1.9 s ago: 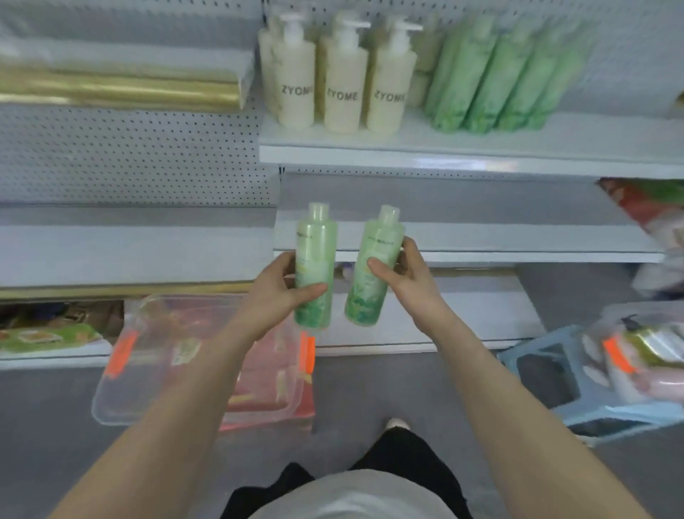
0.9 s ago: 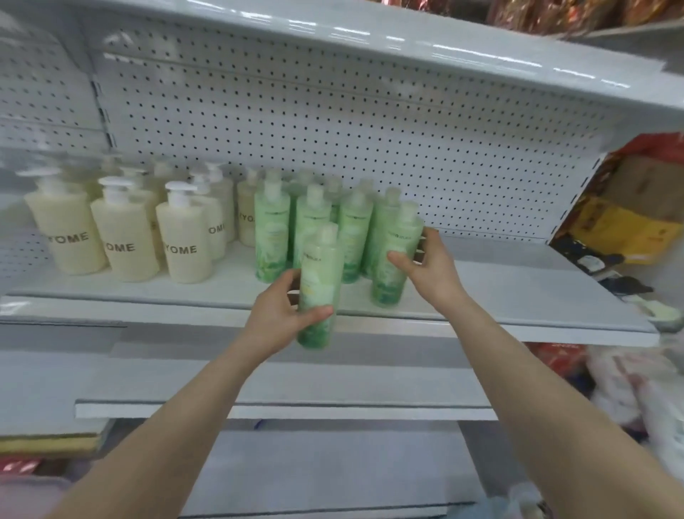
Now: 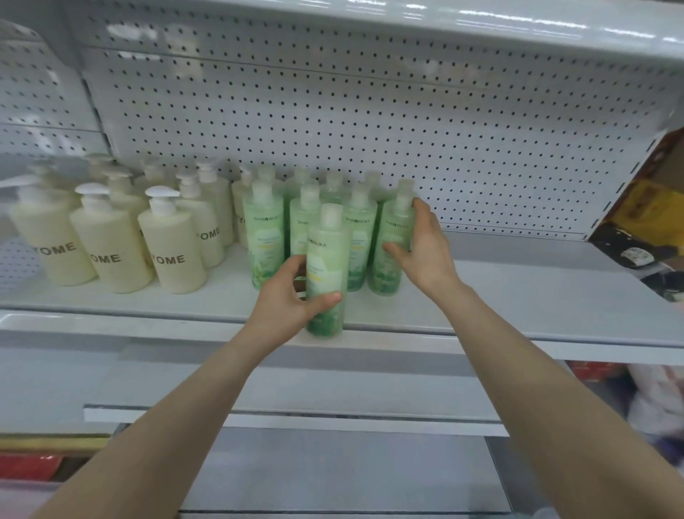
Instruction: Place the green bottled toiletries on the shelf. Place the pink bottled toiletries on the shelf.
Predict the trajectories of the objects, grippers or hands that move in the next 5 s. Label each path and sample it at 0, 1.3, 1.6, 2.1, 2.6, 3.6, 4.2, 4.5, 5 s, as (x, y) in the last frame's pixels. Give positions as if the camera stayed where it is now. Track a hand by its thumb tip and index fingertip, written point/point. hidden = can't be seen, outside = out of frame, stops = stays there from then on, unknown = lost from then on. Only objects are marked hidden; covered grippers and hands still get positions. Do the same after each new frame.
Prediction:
green bottle: (327, 272) (387, 260) (394, 252) (393, 245) stops
left hand: (342, 295)/(321, 260) (315, 256)/(307, 216) (306, 254)/(307, 209) (300, 256)/(307, 212) (299, 264)/(307, 217) (582, 472)/(585, 422) outside outside outside
right hand: (386, 244)/(410, 200) (381, 239)/(408, 214) (392, 242)/(413, 214) (394, 235)/(411, 206) (406, 249)/(421, 202) outside outside outside outside

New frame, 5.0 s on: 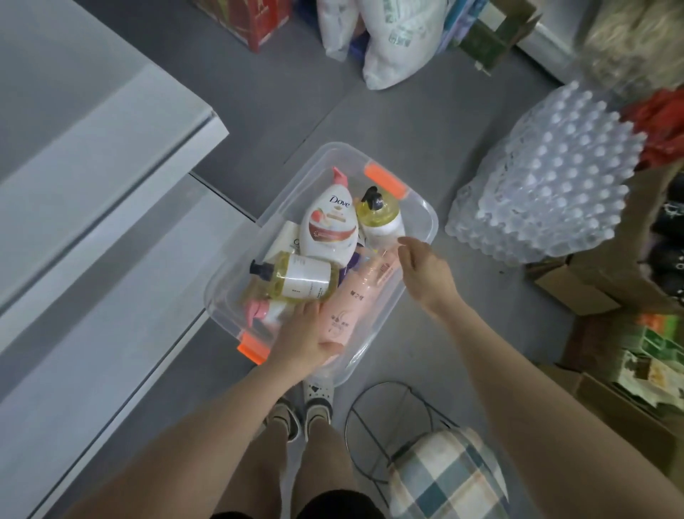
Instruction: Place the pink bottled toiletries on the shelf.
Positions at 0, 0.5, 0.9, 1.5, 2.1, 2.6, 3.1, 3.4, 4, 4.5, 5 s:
pink pump bottle: (348, 304) (279, 291) (273, 289) (213, 333) hidden hidden hidden hidden hidden hidden hidden
pink pump bottle: hidden (359, 293) (346, 283) (350, 284) hidden hidden hidden hidden hidden hidden hidden
left hand: (345, 346)/(324, 306) (303, 320)/(276, 295) (306, 310)/(271, 298) (255, 373)/(208, 338) unknown
right hand: (404, 249)/(401, 243) (380, 244)/(395, 245) (333, 263)/(353, 234) (346, 282)/(352, 237) unknown

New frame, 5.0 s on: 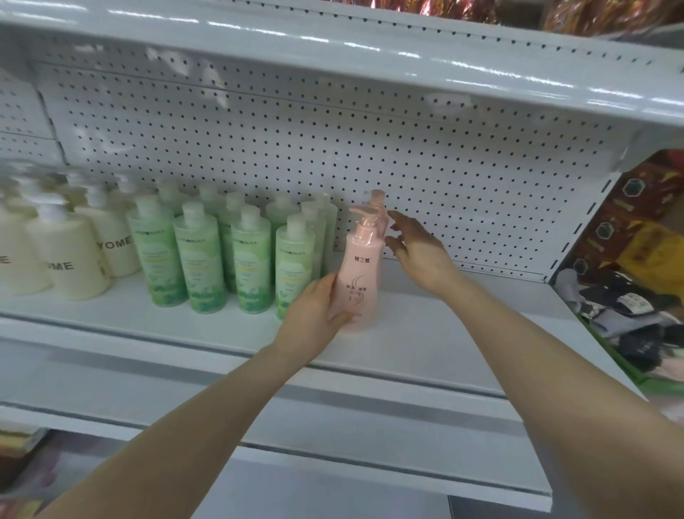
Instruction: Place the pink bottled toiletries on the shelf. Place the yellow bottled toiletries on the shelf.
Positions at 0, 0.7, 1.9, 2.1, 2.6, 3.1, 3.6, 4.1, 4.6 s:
yellow bottle with black pump: outside outside outside outside outside outside outside (488, 419) (424, 308)
yellow bottle with black pump: outside outside outside outside outside outside outside (652, 460) (544, 361)
left hand: (352, 315)/(339, 280) (456, 439)/(466, 378) outside outside outside outside outside (584, 500)/(502, 412) (467, 336)/(439, 292)
right hand: (387, 236)/(389, 215) (582, 481)/(589, 432) outside outside outside outside outside (677, 476)/(661, 420) (553, 365)/(565, 325)

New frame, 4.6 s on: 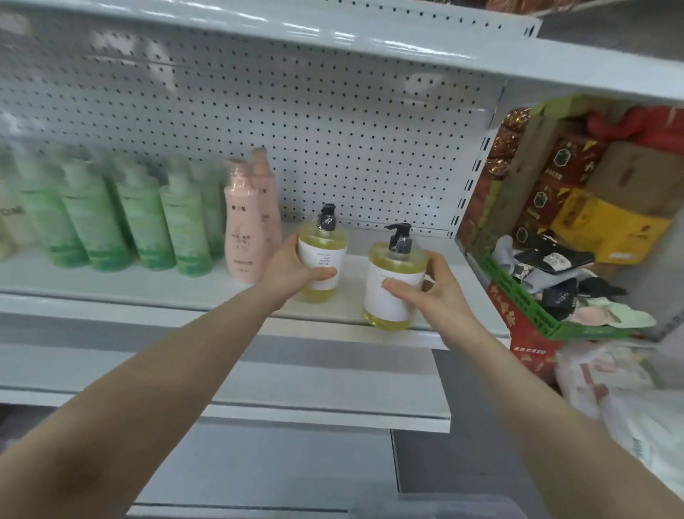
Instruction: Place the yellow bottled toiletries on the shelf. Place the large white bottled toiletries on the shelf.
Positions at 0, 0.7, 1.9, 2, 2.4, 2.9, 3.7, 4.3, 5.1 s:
yellow bottle with black pump: (321, 258) (329, 240) (333, 223) stops
yellow bottle with black pump: (392, 284) (387, 280) (314, 263) (313, 263) (316, 258) stops
left hand: (336, 271)/(317, 237) (336, 268)/(312, 239) (297, 309)/(288, 279) (296, 311)/(287, 282) (306, 319)/(303, 292) (392, 424)/(392, 392) outside outside outside
right hand: (387, 282)/(408, 252) (381, 280)/(402, 255) (309, 258)/(320, 231) (310, 259)/(324, 226) (378, 289)/(393, 259) (467, 446)/(472, 411) outside outside outside

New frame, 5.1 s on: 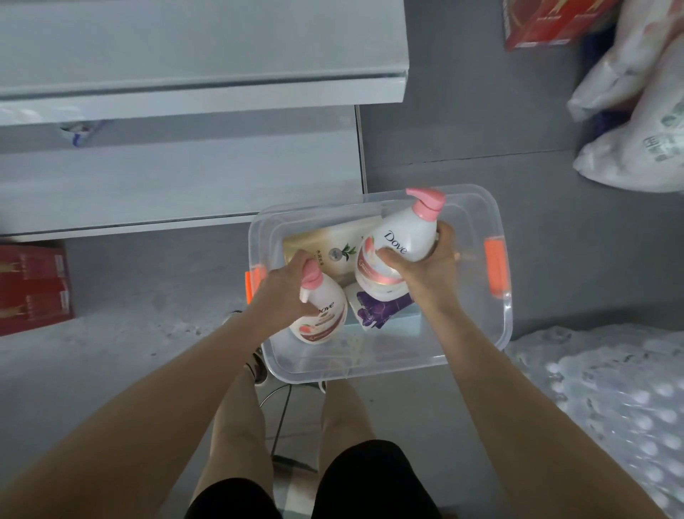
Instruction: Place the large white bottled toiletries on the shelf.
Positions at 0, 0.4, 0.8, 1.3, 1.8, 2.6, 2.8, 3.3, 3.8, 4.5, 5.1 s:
white Dove pump bottle: (395, 250) (414, 250) (404, 248) (422, 261) hidden hidden hidden hidden hidden hidden hidden
white Dove pump bottle: (318, 305) (315, 280) (322, 296) (276, 280) hidden hidden hidden hidden hidden hidden hidden
left hand: (320, 315)/(312, 266) (322, 280)/(309, 240) (334, 303)/(311, 256) (285, 304)/(265, 242) unknown
right hand: (382, 253)/(421, 226) (399, 255)/(438, 223) (389, 253)/(422, 217) (412, 264)/(448, 205) unknown

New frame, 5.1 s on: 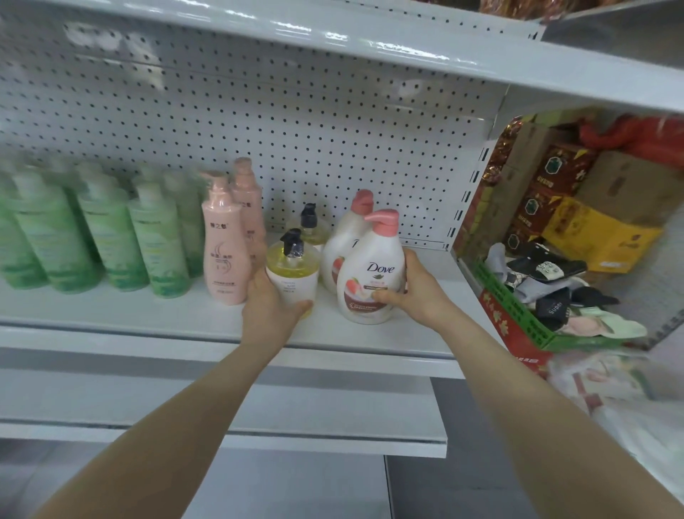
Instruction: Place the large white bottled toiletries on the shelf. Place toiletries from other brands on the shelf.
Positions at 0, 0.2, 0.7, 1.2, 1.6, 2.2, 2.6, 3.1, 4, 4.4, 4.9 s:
left hand: (314, 305)/(274, 272) (309, 308)/(269, 274) (325, 337)/(300, 291) (431, 465)/(426, 412) outside outside outside outside outside stops
right hand: (373, 295)/(389, 252) (374, 296)/(391, 254) (436, 326)/(446, 289) (529, 491)/(529, 441) outside outside outside outside outside outside outside

